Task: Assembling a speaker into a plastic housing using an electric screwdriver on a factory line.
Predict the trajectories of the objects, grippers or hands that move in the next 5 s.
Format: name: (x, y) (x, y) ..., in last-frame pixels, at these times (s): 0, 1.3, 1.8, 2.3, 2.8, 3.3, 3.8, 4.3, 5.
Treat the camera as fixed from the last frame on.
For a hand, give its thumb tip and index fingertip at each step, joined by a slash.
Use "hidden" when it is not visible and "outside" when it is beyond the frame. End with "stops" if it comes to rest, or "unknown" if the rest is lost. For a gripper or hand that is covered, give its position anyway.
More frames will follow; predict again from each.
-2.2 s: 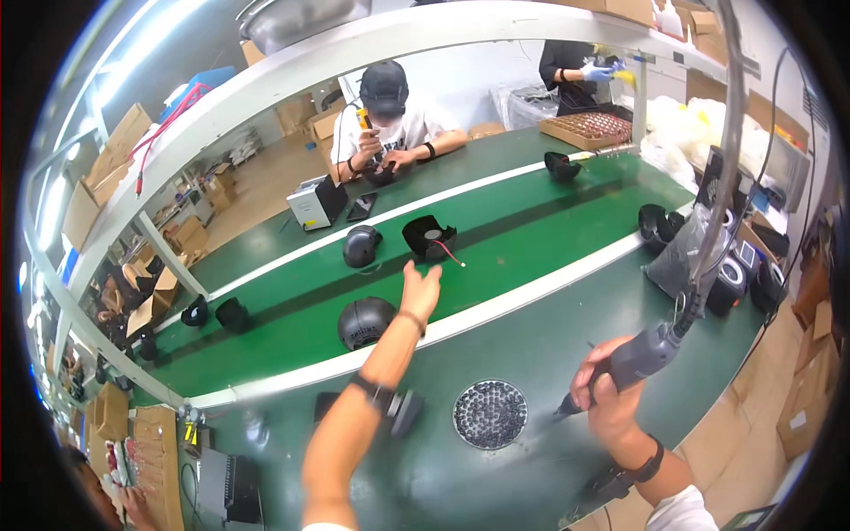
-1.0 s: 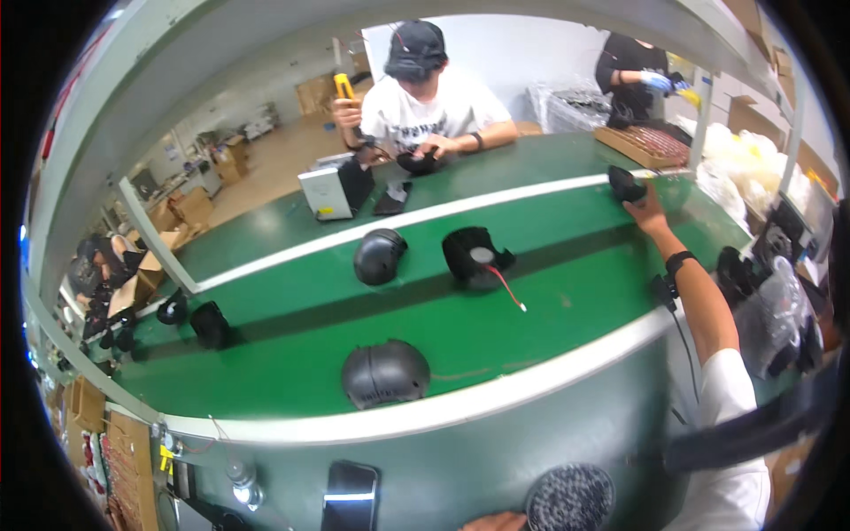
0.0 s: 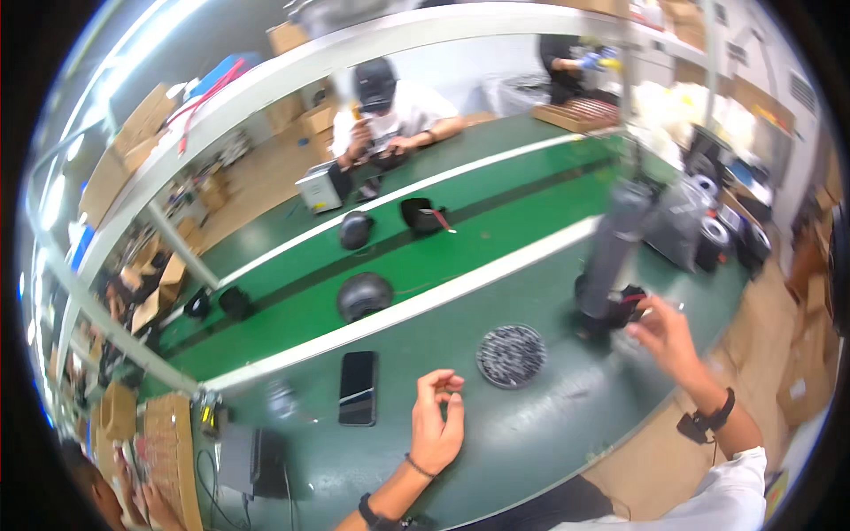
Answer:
black housing with speaker and red wire: (611, 308) (474, 431) (482, 428) (486, 431) (488, 431) (494, 421) (493, 430) (469, 431) (492, 423)
left hand: (456, 396)/(448, 373) (449, 423)/(459, 412) (442, 420)/(469, 409) (441, 420)/(469, 409) (440, 417)/(468, 407) (437, 415)/(463, 405) (409, 414)/(423, 397) (376, 433)/(384, 403) (381, 516)/(374, 498)
right hand: (633, 330)/(640, 311) (510, 450)/(506, 423) (514, 446)/(501, 417) (512, 444)/(501, 417) (515, 443)/(501, 415) (511, 443)/(513, 404) (797, 386)/(785, 398) (660, 516)/(649, 524) (665, 506)/(665, 510)

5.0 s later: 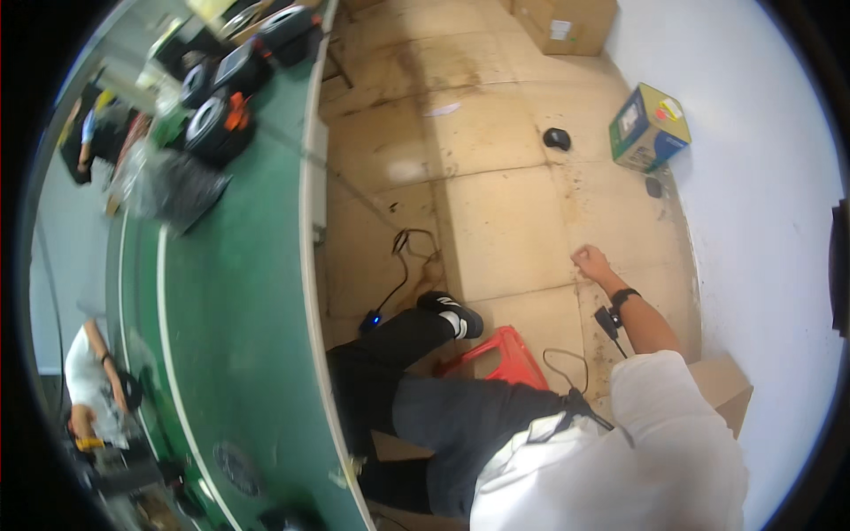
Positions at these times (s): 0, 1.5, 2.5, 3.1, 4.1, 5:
grey electric screwdriver: (126, 475) (126, 475) (126, 475) (126, 475) (145, 439) (164, 436)
black domed plastic shell: (556, 138) (487, 194) (187, 470) (191, 506) stops
black housing with speaker and red wire: (188, 529) (188, 529) (188, 529) (188, 529) (188, 529) (203, 494)
left hand: outside outside (470, 517)/(468, 513) outside outside (212, 516)/(215, 521)
right hand: (572, 256)/(577, 255) (479, 215)/(489, 164) (189, 464)/(163, 459) outside/(184, 529) (158, 458)/(151, 445) (176, 459)/(167, 437)

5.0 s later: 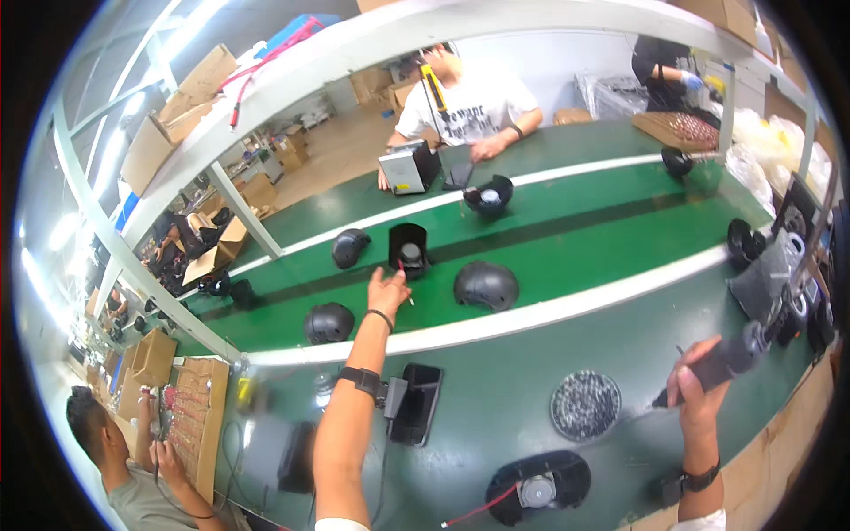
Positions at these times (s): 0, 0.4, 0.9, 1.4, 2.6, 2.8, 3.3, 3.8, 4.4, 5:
grey electric screwdriver: (715, 365) (731, 349) (728, 362) (743, 392) outside outside outside hidden hidden hidden
black housing with speaker and red wire: (409, 250) (381, 248) stops
small black screw: hidden hidden hidden (508, 426) outside outside outside outside outside outside
left hand: (401, 270)/(382, 264) (553, 396)/(559, 378) (572, 387)/(573, 380) (504, 423)/(509, 416) outside outside outside outside outside outside
right hand: (682, 366)/(696, 353) (683, 360)/(696, 339) (680, 372)/(688, 359) (728, 388)/(735, 359) (724, 523)/(723, 513) outside/(728, 516) unknown

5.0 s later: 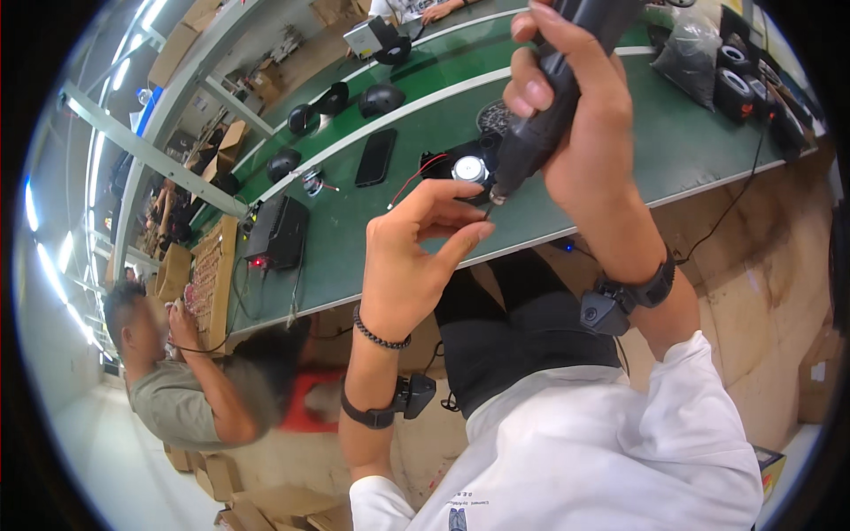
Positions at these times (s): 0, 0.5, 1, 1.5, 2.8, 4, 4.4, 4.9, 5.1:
grey electric screwdriver: (555, 90) (539, 49) (520, 45) (470, 81) (450, 102) (555, 17) (565, 12) (571, 31) (568, 76)
small black screw: (486, 216) (479, 184) (437, 120) (430, 132) hidden hidden hidden hidden hidden
small black screw: hidden hidden hidden hidden hidden hidden hidden (450, 172) (458, 211)
left hand: (485, 228)/(475, 192) (480, 199)/(464, 172) (476, 217)/(452, 180) (497, 213)/(483, 172) (493, 202)/(489, 181) (464, 164)/(462, 129) (493, 128)/(489, 123) (445, 173)/(445, 165) (455, 215)/(447, 201)
right hand: (549, 13)/(536, 14) (532, 3)/outside (541, 8)/outside (466, 35)/(468, 24) (442, 74)/(448, 56) (536, 12)/(546, 2) (534, 16)/(543, 7) (577, 4)/outside (591, 9)/(579, 1)

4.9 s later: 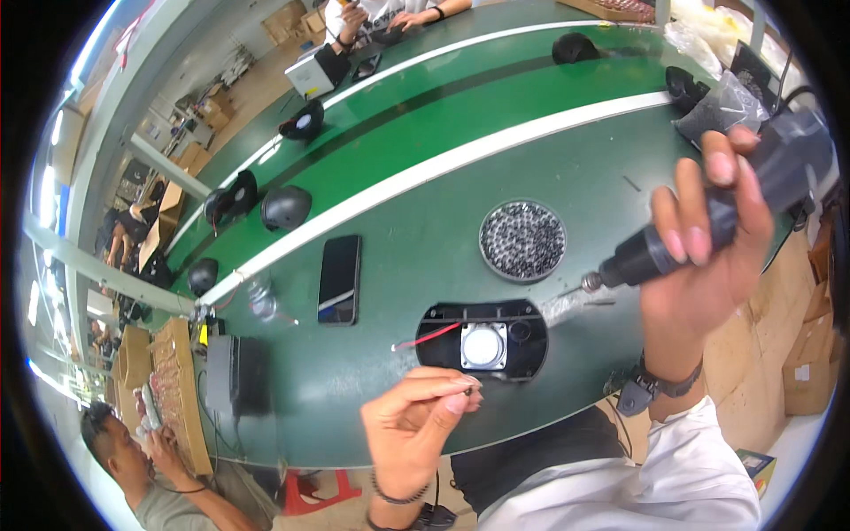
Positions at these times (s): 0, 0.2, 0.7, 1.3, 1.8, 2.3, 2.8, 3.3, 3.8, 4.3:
grey electric screwdriver: (717, 212) (701, 341) (642, 408) (636, 415) (631, 396) (626, 337) (581, 323) (665, 335) (622, 326) (592, 321)
small black screw: (469, 390) (472, 406) (505, 432) (513, 435) (502, 424) (499, 368) (481, 340) (535, 353) (513, 344) (500, 338)
left hand: (462, 392)/(459, 376) (468, 413)/(455, 390) (498, 438)/(481, 420) (506, 443)/(492, 426) (496, 427)/(469, 405) (484, 385)/(499, 343) (484, 367)/(495, 337) (486, 380)/(471, 315) (493, 358)/(488, 290) (494, 358)/(491, 294)
right hand: (749, 172)/(733, 128) (808, 301)/(789, 227) (739, 420)/(746, 320) (742, 401)/(723, 327) (750, 382)/(727, 307) (717, 325)/(707, 256) (615, 325)/(640, 262) (752, 339)/(752, 257) (718, 330)/(697, 254) (650, 307)/(651, 281)

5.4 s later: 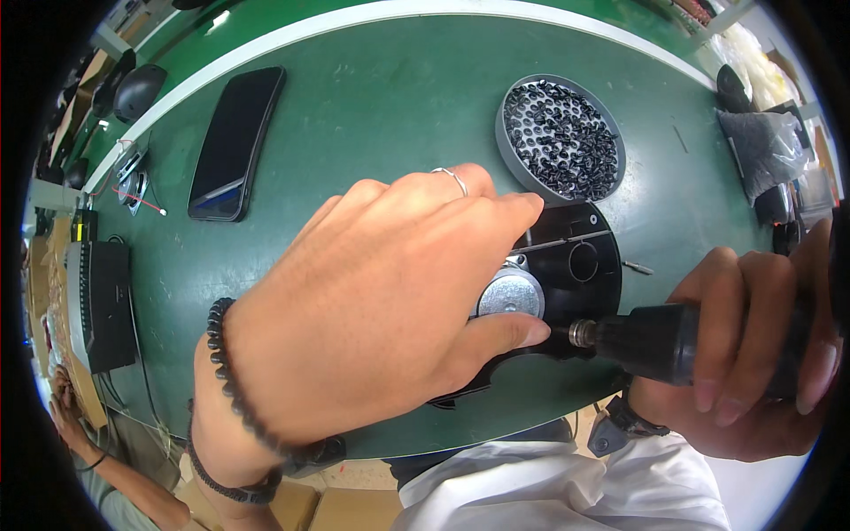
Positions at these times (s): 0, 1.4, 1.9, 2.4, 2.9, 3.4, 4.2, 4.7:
grey electric screwdriver: (724, 348) (701, 430) (689, 450) (696, 430) (676, 450) (678, 442) (720, 470) (755, 407)
left hand: (506, 330)/(517, 210) (512, 329)/(508, 229) (510, 329)/(505, 231) (511, 326)/(508, 228) (510, 328)/(505, 227) (508, 323)/(504, 226) (517, 318)/(515, 219) (524, 311)/(534, 204)
right hand: (809, 375)/(803, 336) outside/(750, 495) outside outside/(743, 472) unknown

